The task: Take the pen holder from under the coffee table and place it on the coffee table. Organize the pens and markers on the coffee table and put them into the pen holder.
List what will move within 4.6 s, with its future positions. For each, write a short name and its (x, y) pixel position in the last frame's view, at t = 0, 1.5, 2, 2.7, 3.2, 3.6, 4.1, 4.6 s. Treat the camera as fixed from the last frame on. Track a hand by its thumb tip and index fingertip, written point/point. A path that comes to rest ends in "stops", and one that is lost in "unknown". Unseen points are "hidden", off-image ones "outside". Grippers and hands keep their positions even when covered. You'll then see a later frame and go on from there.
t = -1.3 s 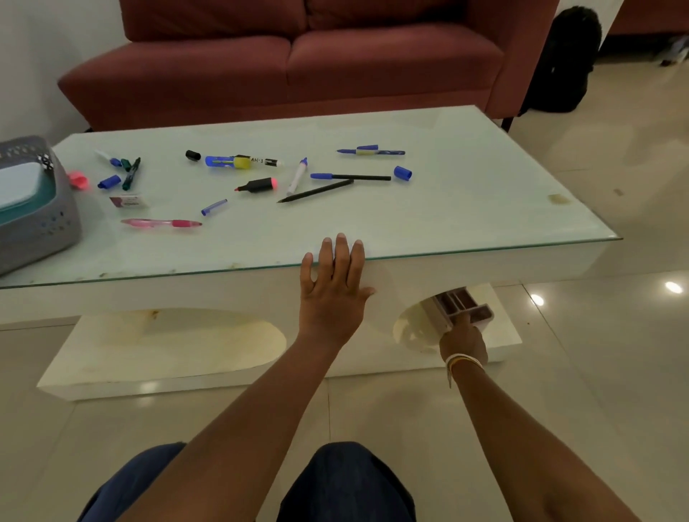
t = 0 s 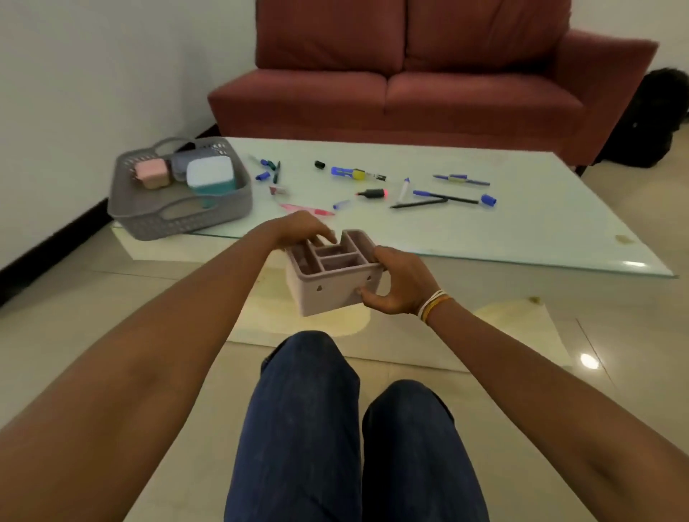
pinkish-beige pen holder: (334, 273) (425, 210) (492, 210) (499, 209) stops
white marker with blue tip: (404, 189) (404, 189) (404, 189) (410, 182) (396, 166) (329, 198) (276, 219) (280, 222)
wide blue marker cap: (488, 200) hidden hidden hidden (445, 157) (354, 178) (284, 209) (284, 208)
left hand: (330, 238)/(328, 245) (377, 234)/(377, 236) (403, 208)/(404, 208) (414, 190)/(403, 182) (390, 176)/(389, 180) (327, 195)/(327, 204) (277, 212)/(279, 222) (279, 210)/(291, 227)
right hand: (359, 289)/(367, 261) (447, 182)/(433, 188) (516, 184)/(495, 188) (483, 192)/(485, 189) (436, 145)/(441, 148) (348, 169)/(349, 171) (282, 197)/(282, 198) (284, 200)/(286, 198)

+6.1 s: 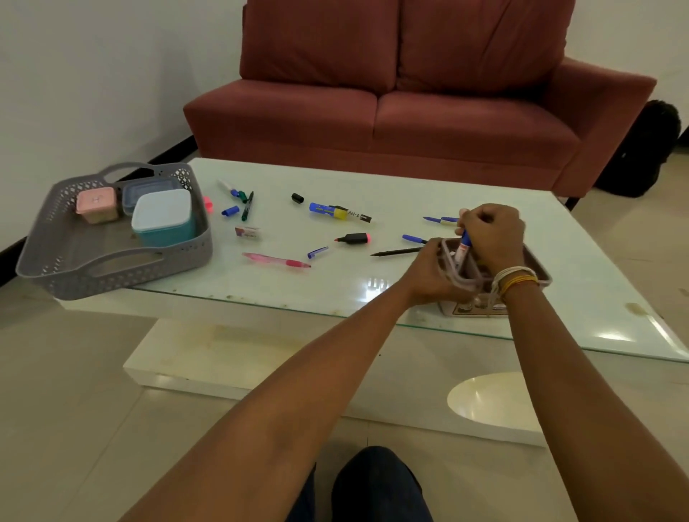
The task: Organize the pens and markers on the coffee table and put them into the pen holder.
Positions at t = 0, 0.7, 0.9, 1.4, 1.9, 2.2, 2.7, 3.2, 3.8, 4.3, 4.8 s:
pinkish-beige pen holder: (484, 282) (442, 267) stops
white marker with blue tip: (462, 251) (397, 239) stops
wide blue marker cap: (467, 236) (397, 220) stops
black-bodied pink highlighter: (353, 238) (340, 228) (337, 225) (327, 218) (296, 205) (295, 200) (295, 199) (276, 193) (268, 211) (258, 218) (324, 234)
pink highlighter cap: (208, 205) (208, 205) (208, 205) (208, 205) (208, 205) (208, 205) (227, 193) (250, 179) (246, 201) (251, 210) (317, 211)
left hand: (472, 298)/(451, 247) (271, 255)/(276, 248) (242, 255)/(248, 243) (237, 246)/(242, 240) (252, 206)/(243, 194) (244, 202)/(227, 195) (234, 197)/(227, 193) (253, 183)/(250, 176) (244, 203)/(251, 195) (253, 205)/(258, 202) (313, 194)/(318, 201)
right hand: (466, 209)/(462, 223) (335, 232)/(336, 211) (342, 238)/(345, 229) (328, 224)/(338, 217) (291, 209)/(297, 202) (286, 205)/(288, 207) (291, 203)/(291, 207) (272, 201)/(273, 202) (265, 214)/(262, 209) (265, 217)/(263, 205) (313, 218)/(318, 218)

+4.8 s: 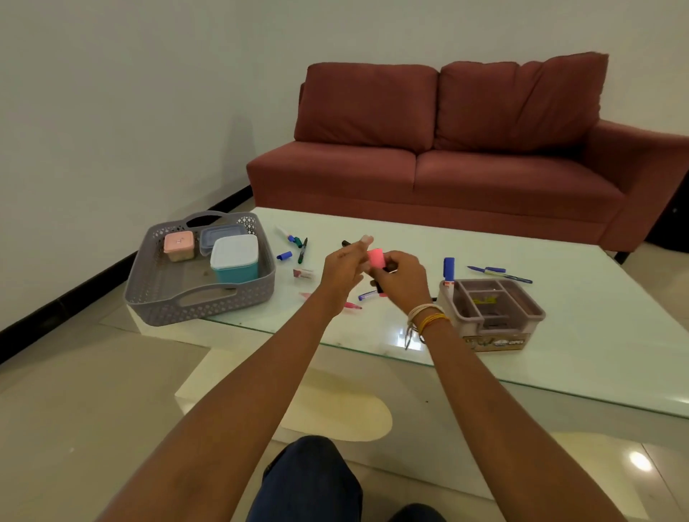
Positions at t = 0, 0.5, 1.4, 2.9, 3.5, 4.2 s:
pinkish-beige pen holder: (491, 314) (482, 320) (481, 317) (481, 317) (478, 314) (467, 305)
black-bodied pink highlighter: (380, 279) (503, 298) hidden (485, 326) hidden hidden
pink highlighter cap: (376, 258) (507, 273) hidden (459, 301) stops
white eraser in sleeve: (304, 273) (304, 273) (304, 273) (438, 252) (497, 308) hidden
left hand: (370, 244)/(373, 249) (481, 336)/(445, 287) (370, 293)/(367, 287) (403, 327)/(396, 300) (465, 331)/(435, 288) (347, 283)/(334, 264)
right hand: (369, 264)/(372, 265) (486, 284)/(491, 264) (433, 261)/(427, 260) (454, 250)/(449, 244) (511, 298)/(486, 294) (396, 250)/(383, 246)

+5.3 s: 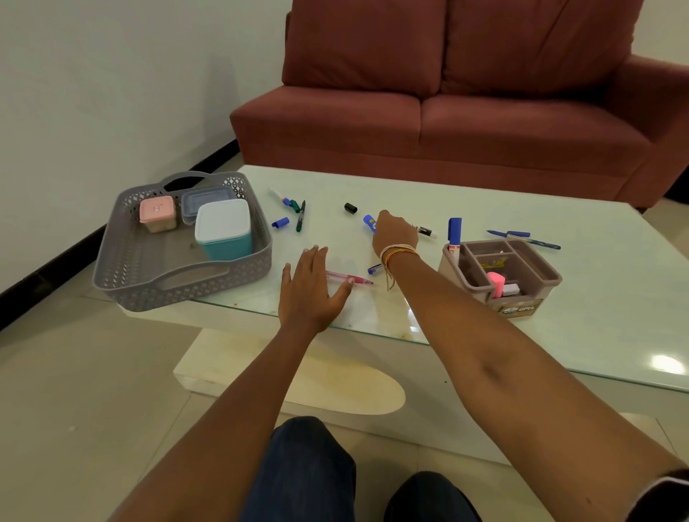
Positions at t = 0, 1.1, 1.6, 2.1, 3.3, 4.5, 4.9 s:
pinkish-beige pen holder: (500, 278) (496, 288) (474, 274) stops
yellow and blue marker: (372, 224) (493, 256) (479, 245) (463, 252) stops
black and white marker: (423, 231) (423, 231) (423, 231) (423, 231) (350, 192) (348, 220) (350, 234)
black marker cap: (351, 208) (351, 208) (351, 208) (351, 208) hidden (325, 216) (324, 213)
left hand: (348, 277)/(322, 248) (493, 298)/(454, 248) (470, 285)/(429, 239) (394, 243)/(374, 226) (325, 245)/(309, 234) (315, 207)/(331, 209) (312, 201)/(328, 200)
right hand: (383, 233)/(387, 224) (482, 236)/(500, 238) (476, 246)/(477, 238) (461, 199)/(451, 199) (344, 201)/(357, 195) (355, 223)/(345, 217) (358, 235)/(345, 220)

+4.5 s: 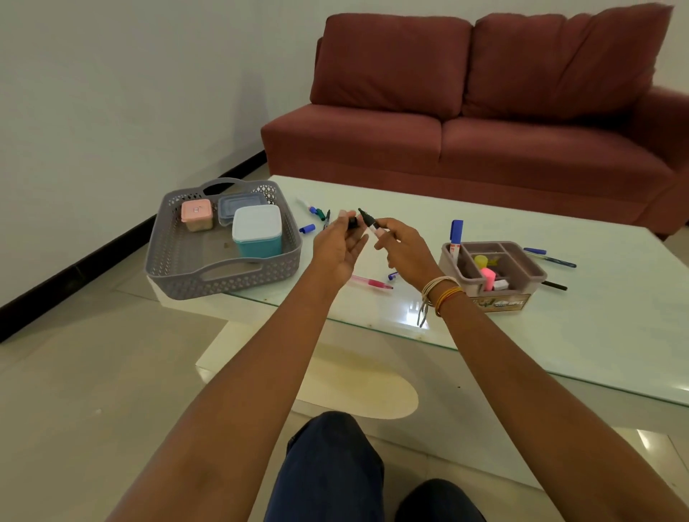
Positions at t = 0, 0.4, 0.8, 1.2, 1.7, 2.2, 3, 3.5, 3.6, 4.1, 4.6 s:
black and white marker: (375, 226) (376, 239) (384, 236) (387, 247) (422, 265) (477, 253) (467, 255) stops
black marker cap: (352, 223) (352, 219) (366, 228) (374, 235) (416, 241) (504, 204) (478, 224) (465, 234) stops
pink pen: (370, 282) (370, 282) (370, 282) (370, 282) (370, 282) (370, 282) (370, 282) (357, 274) (344, 256) (311, 240) (308, 234)
clear and blue pen cap: (393, 276) (393, 276) (393, 276) (393, 276) (393, 276) (393, 276) (393, 276) (393, 276) (392, 275) (346, 224) (330, 226)
left hand: (345, 213)/(359, 216) (343, 208)/(357, 208) (358, 214)/(370, 210) (363, 222)/(380, 216) (408, 218)/(419, 222) (444, 278)/(431, 252) (356, 265)/(368, 258) (336, 272)/(337, 273) (327, 265)/(328, 265) (320, 269)/(313, 258) (325, 270)/(310, 247)
right hand: (381, 229)/(371, 224) (383, 240)/(372, 226) (386, 239)/(378, 227) (385, 240)/(380, 250) (425, 219)/(417, 259) (505, 190)/(491, 219) (478, 207)/(460, 202) (401, 279)/(397, 257) (400, 274)/(396, 252) (346, 225)/(342, 221) (310, 209)/(303, 205)

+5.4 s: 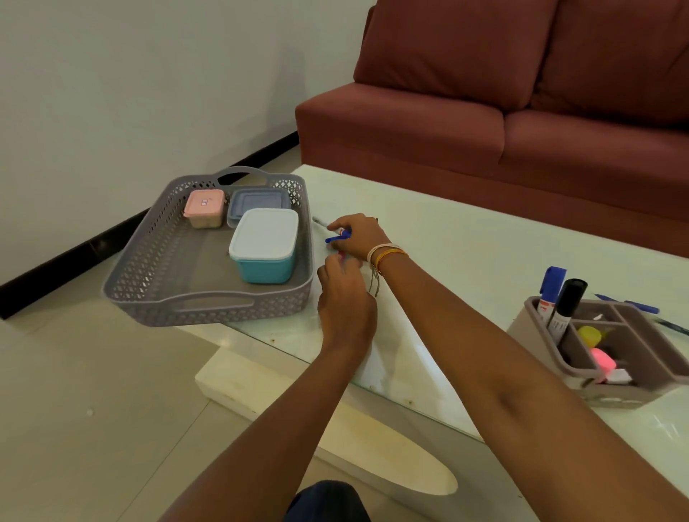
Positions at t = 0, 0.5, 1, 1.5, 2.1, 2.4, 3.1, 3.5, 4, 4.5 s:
pinkish-beige pen holder: (598, 353) (598, 353) (598, 353) (598, 353) (598, 353) (598, 353) (598, 353) (591, 362) stops
pink pen: (342, 259) (331, 278) stops
clear and blue pen cap: (335, 239) hidden hidden hidden hidden hidden hidden (460, 335) stops
slim white pen with blue tip: (327, 226) (374, 222) (401, 274) (430, 275) (426, 280) (420, 283) (618, 303) (655, 282) (618, 304) (617, 304)
small blue pen cap: hidden hidden (388, 293) (388, 293) (391, 296) (408, 307) outside outside (635, 276) (637, 281)
left hand: (350, 283)/(355, 262) (380, 273)/(376, 262) (383, 309)/(385, 290) (383, 305)/(385, 291) (391, 315)/(387, 306) (425, 328)/(400, 315) (553, 376)/(502, 316) (552, 404)/(503, 332) (549, 409)/(504, 338) (541, 409)/(510, 356)
right hand: (332, 244)/(331, 229) (382, 235)/(384, 231) (407, 292)/(403, 290) (413, 283)/(403, 283) (402, 290)/(406, 297) (408, 299)/(410, 308) (670, 263)/(688, 281) (684, 240)/outside (618, 295)/(641, 292) outside

